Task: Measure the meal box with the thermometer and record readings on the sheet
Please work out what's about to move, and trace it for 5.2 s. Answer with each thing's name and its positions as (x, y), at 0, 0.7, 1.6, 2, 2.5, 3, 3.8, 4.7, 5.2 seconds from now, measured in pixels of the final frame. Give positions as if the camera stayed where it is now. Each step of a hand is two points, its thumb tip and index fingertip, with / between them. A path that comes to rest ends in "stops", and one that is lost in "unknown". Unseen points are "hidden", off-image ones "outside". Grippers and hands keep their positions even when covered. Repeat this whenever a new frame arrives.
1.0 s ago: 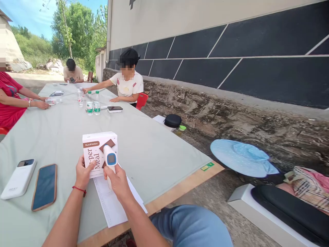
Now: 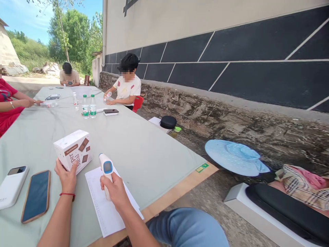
white and brown meal box: (73, 151) (80, 146) (83, 148) stops
white and blue infrared thermometer: (106, 171) (109, 173) (130, 170) (137, 178) stops
left hand: (77, 161)/(62, 156) (78, 163)/(67, 157) (87, 171)/(85, 168) (93, 180)/(94, 174) (97, 184)/(99, 178) (99, 186)/(100, 180) (99, 188)/(101, 182) stops
right hand: (102, 176)/(102, 180) (103, 178)/(104, 182) (131, 180)/(131, 168) (122, 176)/(124, 170) (111, 177)/(108, 171) (110, 181)/(106, 177) (104, 188)/(106, 188) stops

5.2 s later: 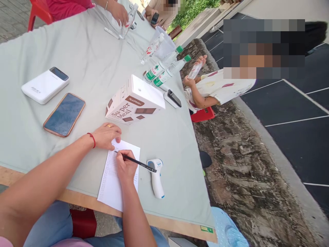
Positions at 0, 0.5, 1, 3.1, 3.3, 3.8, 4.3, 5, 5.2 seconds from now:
white and brown meal box: (134, 101) (134, 101) (134, 101) (131, 102) (133, 110) (139, 114) (154, 132) stops
white and blue infrared thermometer: (156, 177) (156, 177) (156, 177) (156, 177) (156, 177) (162, 168) (197, 175) (177, 162) (177, 165)
left hand: (111, 148)/(116, 144) (112, 148)/(117, 144) (112, 148)/(117, 144) (111, 117)/(102, 94) (116, 118)/(109, 98) (124, 121)/(114, 108) (137, 136)/(128, 122) (134, 133)/(126, 121) (135, 133)/(127, 120)
right hand: (119, 153)/(118, 155) (119, 154)/(118, 155) (120, 153)/(119, 155) (131, 122)/(134, 110) (132, 129)/(132, 120) (150, 163)/(152, 164) (156, 160)/(146, 156) (149, 151)/(139, 153) (149, 152)/(139, 153)

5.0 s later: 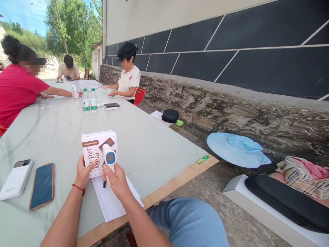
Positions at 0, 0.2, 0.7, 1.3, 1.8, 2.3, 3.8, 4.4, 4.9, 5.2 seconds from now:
white and brown meal box: (99, 152) (100, 152) (100, 152) (94, 150) (74, 143) (82, 144) stops
white and blue infrared thermometer: (109, 161) (111, 162) (111, 164) (112, 164) (119, 166) (122, 167) (136, 168) stops
black pen: (105, 182) (105, 182) (105, 182) (105, 182) (105, 182) (105, 182) (114, 176) (115, 176) (113, 175) (112, 175)
left hand: (96, 160)/(91, 156) (96, 160)/(91, 155) (95, 161)/(91, 155) (90, 158)/(85, 154) (74, 152)/(65, 149) (75, 155)/(67, 155) (101, 180)/(103, 175) stops
right hand: (104, 164)/(105, 169) (104, 166)/(105, 169) (105, 169)/(106, 171) (107, 172)/(106, 171) (114, 174)/(113, 177) (116, 178)/(115, 179) (109, 166)/(106, 167) (106, 177)/(106, 175) (104, 180)/(105, 181) (104, 180)/(105, 181)

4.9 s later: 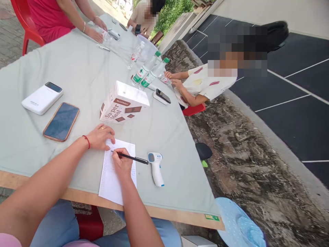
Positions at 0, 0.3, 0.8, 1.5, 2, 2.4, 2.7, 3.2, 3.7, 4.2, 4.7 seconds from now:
black pen: (130, 157) (129, 157) (129, 157) (129, 157) (129, 157) (129, 157) (129, 157) (129, 157) (129, 157) (126, 162) (140, 164)
left hand: (108, 149)/(112, 145) (108, 149)/(113, 145) (108, 149)/(113, 145) (108, 149)/(113, 146) (108, 149)/(113, 145) (109, 149)/(112, 145) (108, 149)/(112, 145) (108, 149)/(112, 145) (108, 149)/(112, 145) (104, 125)/(103, 126) (104, 124)/(101, 105)
right hand: (115, 152)/(114, 154) (114, 152)/(114, 154) (114, 153)/(114, 154) (115, 152)/(114, 154) (115, 153)/(115, 154) (116, 153)/(115, 154) (115, 153)/(115, 154) (116, 153)/(115, 155) (116, 153)/(116, 155) (126, 150)/(125, 141) (128, 136)/(132, 124)

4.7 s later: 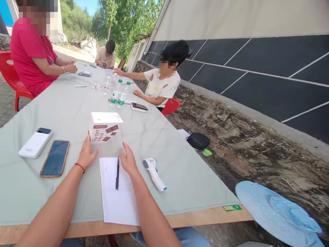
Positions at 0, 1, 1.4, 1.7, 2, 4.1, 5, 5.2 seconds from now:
white and brown meal box: (105, 128) (107, 138) (106, 141) (109, 140) (109, 140) (97, 128) (103, 127) (103, 127)
white and blue infrared thermometer: (154, 174) (151, 169) (128, 147) (121, 146) (120, 148) (151, 176) (146, 167) (148, 175)
left hand: (96, 150)/(90, 135) (102, 147)/(92, 134) (101, 148)/(92, 133) (106, 150)/(99, 136) (104, 148)/(99, 137) (93, 140)/(80, 129) (98, 148)/(97, 145) (104, 156)/(104, 155)
right hand: (121, 154)/(121, 142) (146, 170)/(149, 169) (124, 148)/(119, 155) (116, 146)/(114, 154) (114, 148)/(112, 156) (134, 184)/(132, 186) (144, 173)/(147, 167) (124, 170)/(127, 165)

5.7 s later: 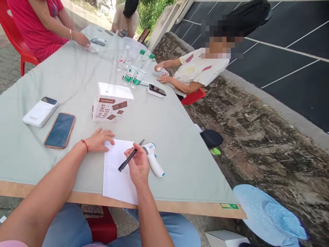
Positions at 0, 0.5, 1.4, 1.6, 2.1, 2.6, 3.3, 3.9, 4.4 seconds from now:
right hand: (129, 153)/(130, 146) (117, 154)/(117, 153) (113, 154)/(113, 154) (114, 154)/(113, 155) (114, 153)/(114, 154) stops

